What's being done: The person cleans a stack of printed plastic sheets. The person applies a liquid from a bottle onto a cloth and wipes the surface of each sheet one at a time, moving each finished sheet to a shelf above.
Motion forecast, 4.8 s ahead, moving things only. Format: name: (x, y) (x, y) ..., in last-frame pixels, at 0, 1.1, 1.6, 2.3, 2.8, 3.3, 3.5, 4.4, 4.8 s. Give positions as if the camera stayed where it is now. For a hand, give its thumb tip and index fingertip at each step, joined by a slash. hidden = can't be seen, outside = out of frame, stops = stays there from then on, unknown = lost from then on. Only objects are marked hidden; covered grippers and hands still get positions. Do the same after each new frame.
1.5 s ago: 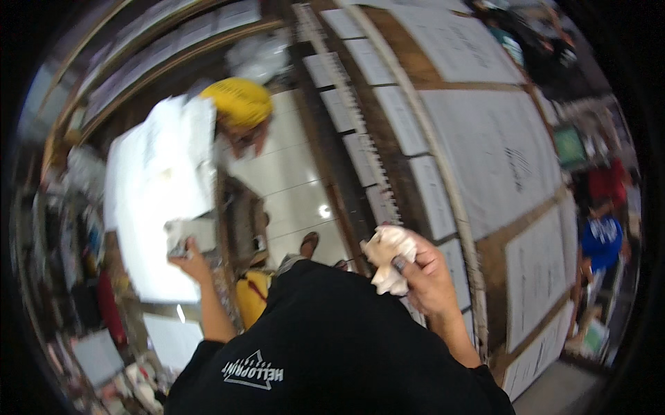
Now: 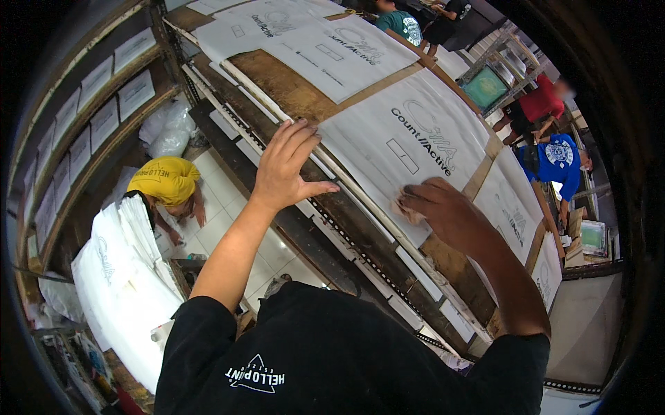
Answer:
crumpled beige cloth: (409, 206) (417, 214) (356, 127) (434, 232) (326, 136) (413, 230) (427, 237) (406, 225) (405, 188)
right hand: (427, 212)/(403, 201) (434, 221)/(410, 208) (375, 133)/(350, 123) (447, 231)/(427, 220) (344, 136)/(325, 127) (431, 234)/(405, 221) (441, 231)/(420, 224) (422, 227)/(402, 219) (420, 191)/(404, 185)

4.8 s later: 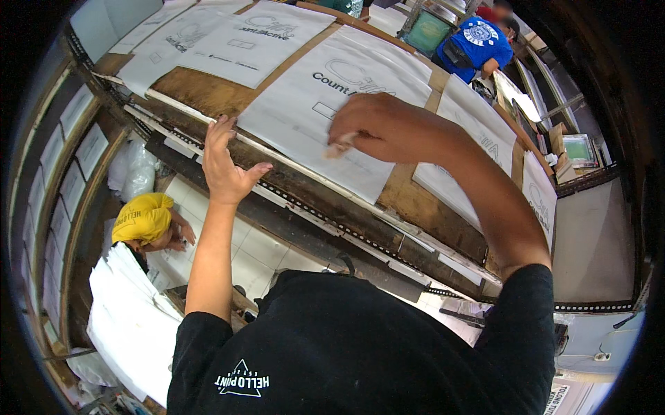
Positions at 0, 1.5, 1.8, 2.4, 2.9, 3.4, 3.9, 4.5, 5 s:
crumpled beige cloth: (340, 145) (433, 201) (461, 248) (287, 106) (242, 110) (249, 104) (376, 38) (494, 280) (497, 282)
white printed plastic sheet: (335, 99) (335, 99) (335, 99) (335, 99) (335, 99) (335, 99) (335, 99) (333, 113) (337, 107)
left hand: (276, 165)/(234, 129) (250, 142)/(227, 124) (242, 127)/(228, 117) (253, 146)/(243, 129) (260, 155)/(244, 135) (259, 153)/(244, 134) (242, 133)/(234, 121) (355, 50)/(356, 44) (346, 36)/(345, 32)
right hand: (357, 143)/(337, 143) (448, 198)/(436, 191) (472, 250)/(456, 237) (308, 103)/(291, 94) (248, 108)/(244, 103) (255, 105)/(254, 98) (386, 35)/(372, 23) (502, 283)/(503, 265) (502, 282)/(504, 269)

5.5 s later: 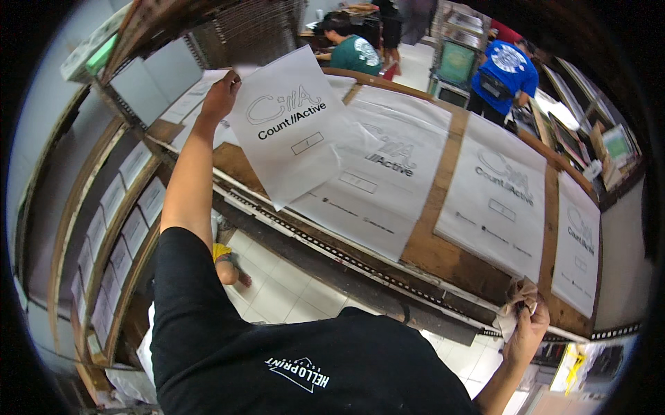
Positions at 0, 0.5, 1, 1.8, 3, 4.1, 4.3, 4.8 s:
crumpled beige cloth: (516, 304) (498, 292) (475, 296) (461, 296) (310, 174) (360, 219) (397, 238) (296, 186)
white printed plastic sheet: (294, 129) (248, 129) (229, 130) stops
left hand: (241, 83)/(238, 80) (192, 94)/(191, 92) (212, 87)/(212, 82) (326, 211)/(321, 200) (323, 231)/(294, 198) stops
right hand: (520, 311)/(525, 293) (500, 294)/(507, 274) (480, 298)/(477, 292) (465, 295)/(466, 285) (313, 172)/(313, 163) (379, 224)/(362, 219) (425, 245)/(394, 237) (314, 180)/(291, 180)

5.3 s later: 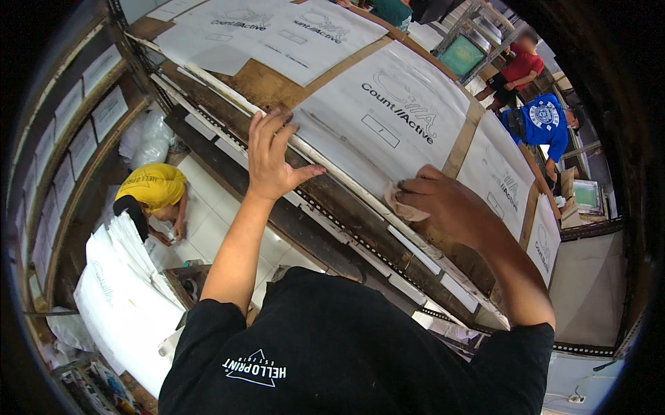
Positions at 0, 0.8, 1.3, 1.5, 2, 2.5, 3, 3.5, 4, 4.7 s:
crumpled beige cloth: (404, 202) (353, 159) (395, 160) (311, 117) (394, 197) (354, 128) (350, 157) (417, 190) (289, 108) (407, 204)
right hand: (431, 213)/(401, 199) (378, 160)/(347, 153) (418, 161)/(384, 152) (336, 116)/(308, 111) (418, 209)/(386, 189) (361, 129)/(350, 122) (363, 163)/(341, 154) (423, 193)/(417, 184) (302, 107)/(287, 99) (419, 202)/(406, 200)

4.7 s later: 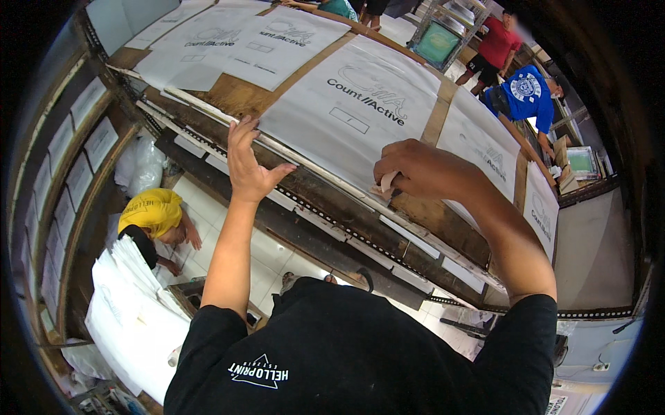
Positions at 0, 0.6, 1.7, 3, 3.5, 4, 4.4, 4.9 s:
crumpled beige cloth: (386, 186) (259, 107) (304, 258) (224, 339) (215, 334) (210, 321) (217, 315) (233, 312)
translucent white plastic bottle: (175, 357) (175, 357) (175, 357) (175, 357) (175, 357) (189, 361) (201, 368) (203, 378)
left hand: (299, 167)/(259, 130) (301, 170)/(260, 132) (297, 284)/(289, 262) (215, 345)/(213, 337) (211, 366)/(203, 376) (206, 356)/(186, 366) (228, 363)/(184, 357) (225, 368)/(190, 341)
right hand: (397, 182)/(383, 182) (269, 101)/(261, 97) (316, 256)/(314, 242) (222, 337)/(216, 331) (209, 332)/(208, 333) (207, 316)/(202, 316) (216, 312)/(208, 304) (235, 307)/(227, 305)

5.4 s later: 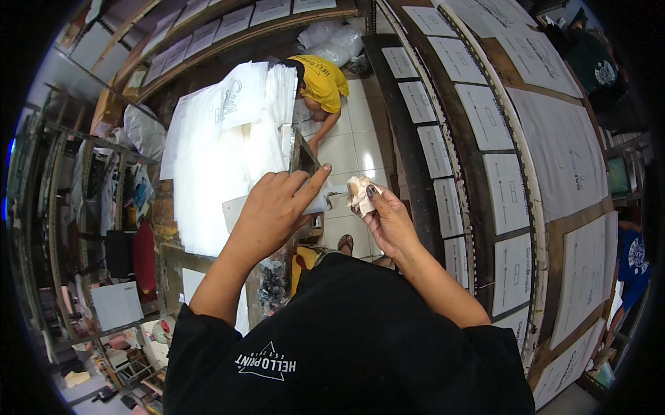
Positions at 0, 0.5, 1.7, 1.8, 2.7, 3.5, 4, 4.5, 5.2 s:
crumpled beige cloth: (363, 195) (350, 200) (417, 223) (425, 225) (579, 155) (524, 109) (555, 210) (514, 88) (555, 200)
translucent white plastic bottle: (315, 199) (299, 209) (260, 192) (256, 194) (263, 180) stops
left hand: (309, 216)/(329, 166) (294, 225)/(311, 177) (274, 196)/(245, 197) (273, 198)/(238, 201) (512, 173)/(514, 120) (504, 145)/(502, 100) (504, 144)/(502, 99) (504, 143)/(504, 101) (502, 143)/(501, 92)
right hand: (372, 191)/(361, 184) (358, 196)/(347, 189) (434, 222)/(424, 210) (442, 225)/(432, 213) (582, 157)/(582, 142) (526, 119)/(521, 104) (557, 222)/(554, 203) (517, 96)/(511, 79) (561, 209)/(556, 190)

